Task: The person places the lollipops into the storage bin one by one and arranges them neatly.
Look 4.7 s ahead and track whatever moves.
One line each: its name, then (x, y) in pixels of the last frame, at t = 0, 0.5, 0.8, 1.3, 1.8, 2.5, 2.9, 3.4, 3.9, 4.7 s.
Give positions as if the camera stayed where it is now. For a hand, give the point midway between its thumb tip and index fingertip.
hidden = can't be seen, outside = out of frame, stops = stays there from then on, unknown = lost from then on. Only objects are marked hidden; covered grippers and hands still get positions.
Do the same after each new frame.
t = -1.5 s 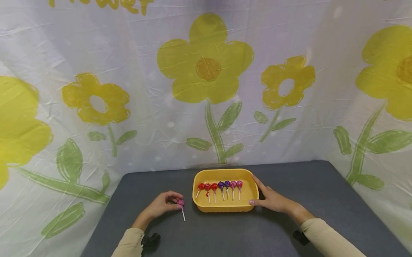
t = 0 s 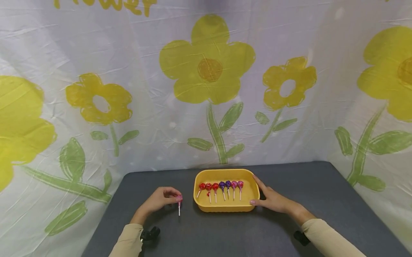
pink lollipop: (180, 201) (183, 186) (191, 179) (205, 172) (219, 169) (231, 168) (238, 171) (242, 175) (244, 181) (248, 182)
left hand: (178, 197) (182, 183) (190, 176) (205, 169) (218, 165) (229, 165) (237, 169) (241, 172) (242, 177) (245, 178)

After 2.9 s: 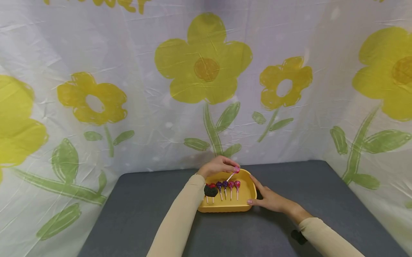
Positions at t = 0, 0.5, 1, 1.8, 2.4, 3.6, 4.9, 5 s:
pink lollipop: (235, 171) (239, 175) (241, 181) (245, 182) (245, 180) (244, 185) stops
left hand: (234, 168) (238, 172) (239, 177) stops

